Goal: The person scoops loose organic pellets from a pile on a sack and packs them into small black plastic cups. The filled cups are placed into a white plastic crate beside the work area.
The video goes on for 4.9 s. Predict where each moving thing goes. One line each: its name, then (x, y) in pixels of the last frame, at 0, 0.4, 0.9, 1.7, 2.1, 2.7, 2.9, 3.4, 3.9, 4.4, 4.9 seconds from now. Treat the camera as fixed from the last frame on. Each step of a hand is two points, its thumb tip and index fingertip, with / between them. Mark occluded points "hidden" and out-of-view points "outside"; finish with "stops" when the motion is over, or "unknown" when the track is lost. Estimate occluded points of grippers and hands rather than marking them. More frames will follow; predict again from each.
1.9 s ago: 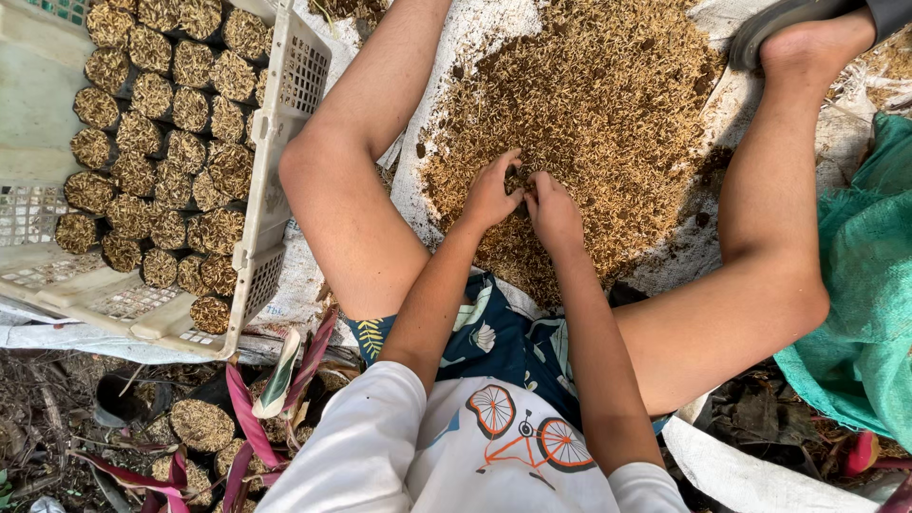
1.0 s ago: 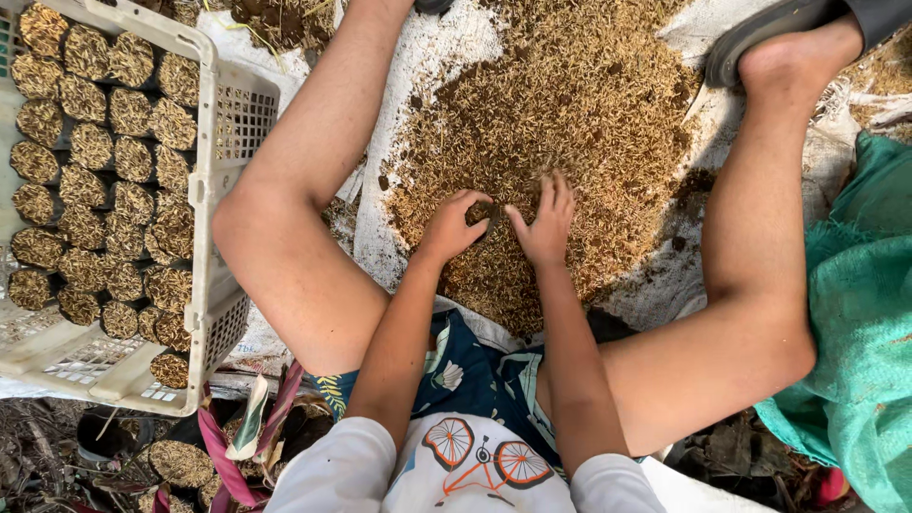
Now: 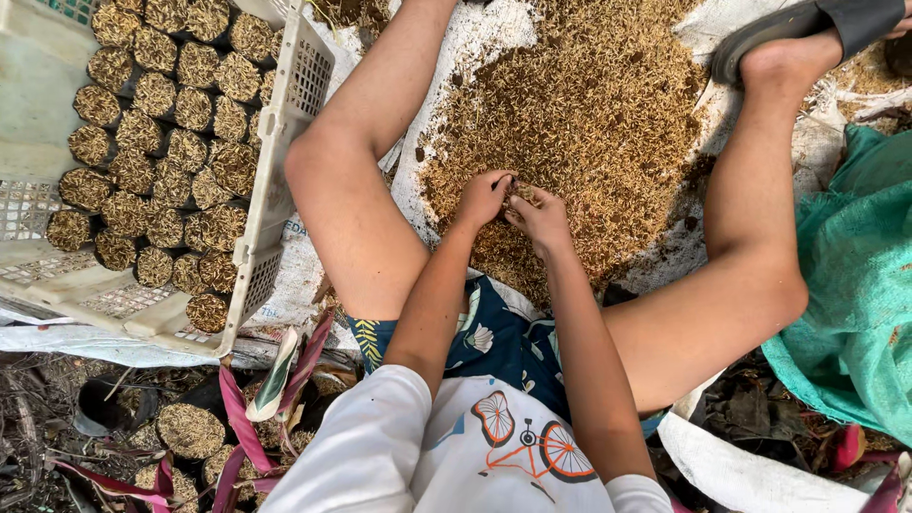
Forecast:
left hand: (509, 178)/(516, 174) (513, 182)/(520, 174) (499, 182)/(511, 170) (522, 185)/(525, 181) (512, 188)/(510, 191) (518, 209)/(497, 203) (515, 214)/(490, 206) (530, 186)/(531, 181) (524, 187)/(523, 184) (524, 187)/(526, 181) (514, 185)/(508, 188)
right hand: (514, 198)/(515, 188) (514, 200)/(521, 185) (544, 203)/(564, 168) (532, 210)/(539, 198) (523, 225)/(520, 190) (554, 241)/(603, 237) (557, 244)/(585, 234) (540, 198)/(532, 199) (546, 186)/(540, 176) (532, 230)/(530, 200) (523, 222)/(518, 191)

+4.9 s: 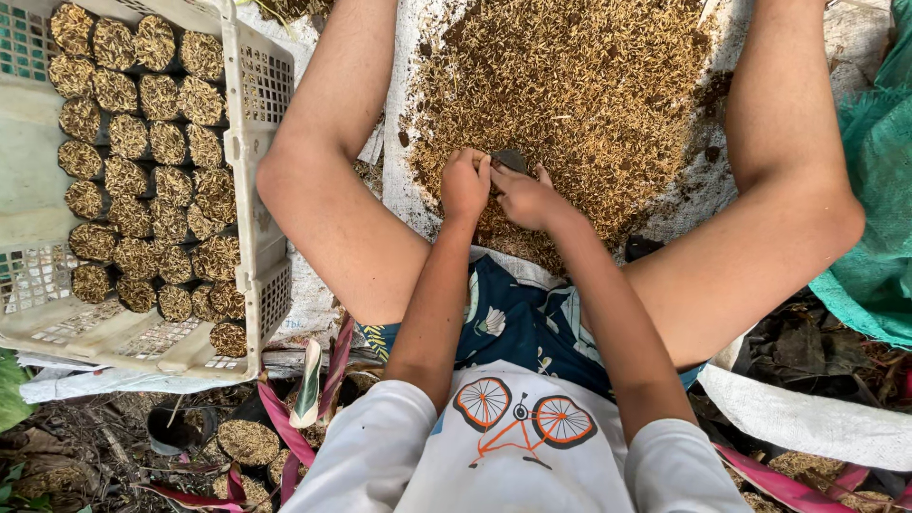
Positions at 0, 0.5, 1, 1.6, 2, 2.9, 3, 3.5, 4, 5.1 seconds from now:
small black plastic cup: (507, 164) (517, 165) (504, 186) (510, 184) (514, 181) (509, 174) (507, 176) (504, 183) (500, 173) (516, 170)
left hand: (488, 160)/(483, 163) (499, 167)/(482, 167) (483, 188)/(469, 187) (485, 182)/(473, 189) (488, 179)/(477, 183) (488, 162)/(488, 157) (488, 163)/(485, 157) (512, 176)/(470, 168) (501, 180)/(461, 174) (502, 168)/(497, 176)
right hand: (504, 199)/(494, 165) (551, 188)/(554, 164) (554, 207)/(553, 209) (538, 196)/(540, 181) (527, 188)/(531, 172) (499, 217)/(495, 170) (486, 221)/(483, 179) (512, 238)/(556, 218) (531, 235)/(551, 222) (521, 212)/(513, 175)

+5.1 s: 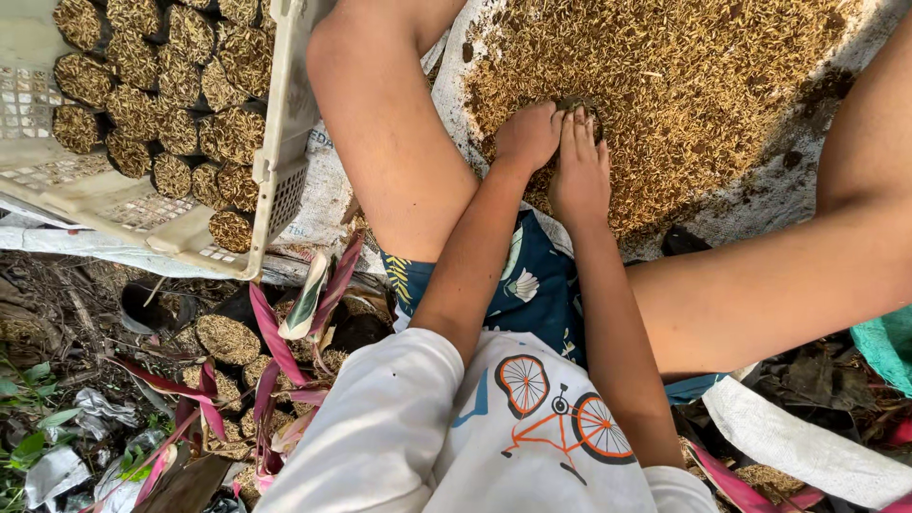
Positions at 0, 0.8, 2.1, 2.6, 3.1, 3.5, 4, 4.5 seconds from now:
small black plastic cup: (576, 117) (576, 131) (556, 119) (566, 117) (571, 115) (566, 113) (560, 111) (563, 139)
left hand: (562, 111)/(552, 119) (578, 112)/(587, 107) (565, 118)/(530, 106) (536, 88)/(533, 124) (560, 114)/(543, 128) (552, 118)/(542, 129) (557, 87)/(535, 99) (552, 129)/(545, 131)
right hand: (570, 165)/(573, 120) (550, 168)/(577, 126) (632, 144)/(637, 125) (582, 129)/(588, 97) (584, 124)/(590, 91) (566, 136)/(565, 117) (567, 113)/(568, 93) (557, 158)/(565, 126)

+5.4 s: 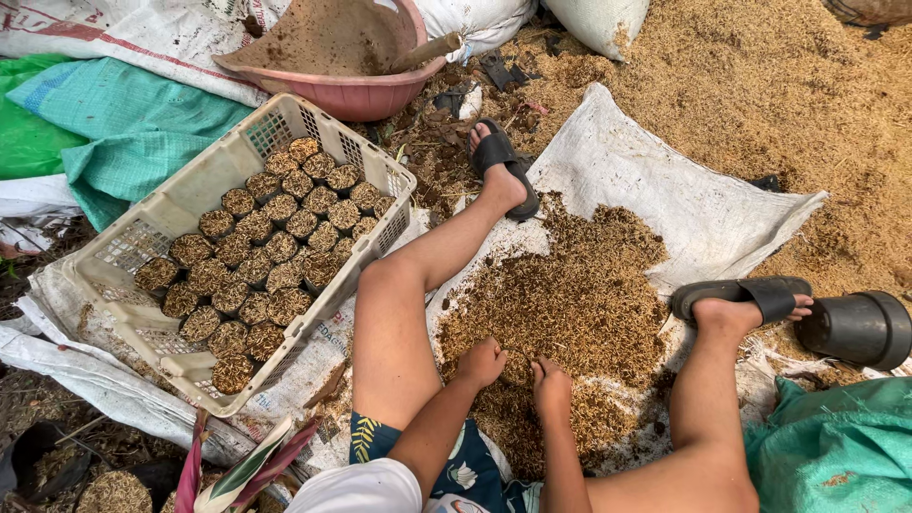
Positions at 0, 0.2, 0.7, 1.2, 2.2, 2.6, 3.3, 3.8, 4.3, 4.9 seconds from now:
small black plastic cup: (519, 370) (515, 370) (520, 371) (524, 357) (511, 353) (513, 350) (513, 345) (505, 354) (505, 353) (511, 348)
left hand: (506, 352)/(495, 356) (508, 353)/(496, 351) (511, 358)/(500, 350) (518, 351)/(521, 349) (494, 314)/(492, 305) (506, 353)/(488, 356) (498, 340)/(493, 345) (497, 355)/(488, 380) (499, 369)/(495, 378) (502, 349)/(494, 359)
right hand: (534, 362)/(539, 358) (523, 369)/(531, 363) (525, 374)/(532, 368) (526, 363)/(532, 354) (527, 377)/(532, 351) (529, 358)/(532, 348) (489, 379)/(489, 357) (516, 360)/(520, 354) (514, 364)/(513, 360) (503, 389)/(508, 353)

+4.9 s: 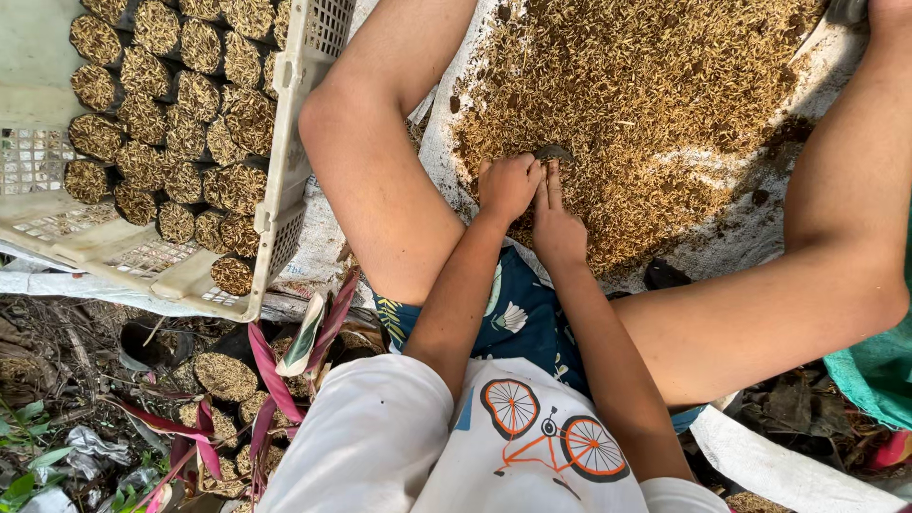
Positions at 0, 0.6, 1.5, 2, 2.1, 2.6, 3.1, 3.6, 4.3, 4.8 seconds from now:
small black plastic cup: (551, 161) (562, 170) (556, 181) (566, 184) (564, 189) (571, 182) (552, 189) (577, 155) (570, 142) (579, 134)
left hand: (539, 165)/(531, 178) (557, 159)/(553, 142) (550, 170)/(544, 151) (549, 151)/(546, 138) (551, 146)/(546, 133) (558, 152)/(552, 151) outside (581, 128)/(578, 111) (569, 127)/(555, 124) (571, 133)/(559, 127)
right hand: (546, 217)/(547, 170) (557, 197)/(585, 176) (563, 188)/(576, 164) (590, 180)/(594, 168) (599, 181)/(606, 174) (594, 180)/(602, 186) (600, 173)/(631, 148) (593, 191)/(596, 189) (582, 171)/(591, 137) (570, 191)/(584, 147)

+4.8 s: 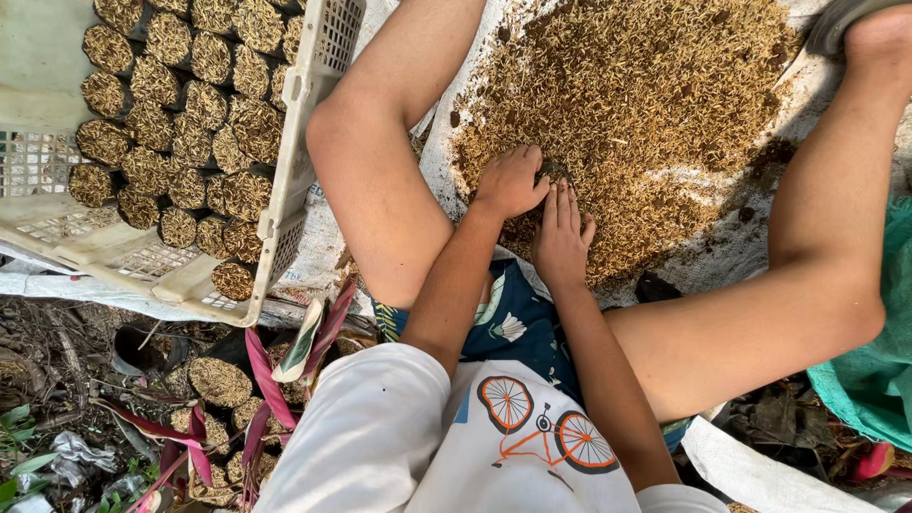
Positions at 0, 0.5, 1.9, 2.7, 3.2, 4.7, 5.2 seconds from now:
small black plastic cup: (551, 177) (552, 178) (558, 168) (542, 224) (549, 205) hidden (575, 261)
left hand: (545, 176)/(534, 169) (544, 173)/(532, 176) (552, 165)/(550, 162) (544, 207)/(544, 198) (551, 184)/(548, 186) outside (804, 202)/(802, 170)
right hand: (544, 230)/(557, 189) (540, 216)/(546, 177) (543, 211)/(550, 176) (535, 251)/(563, 217) (530, 250)/(552, 196) (583, 237)/(586, 221) (580, 234)/(583, 215)

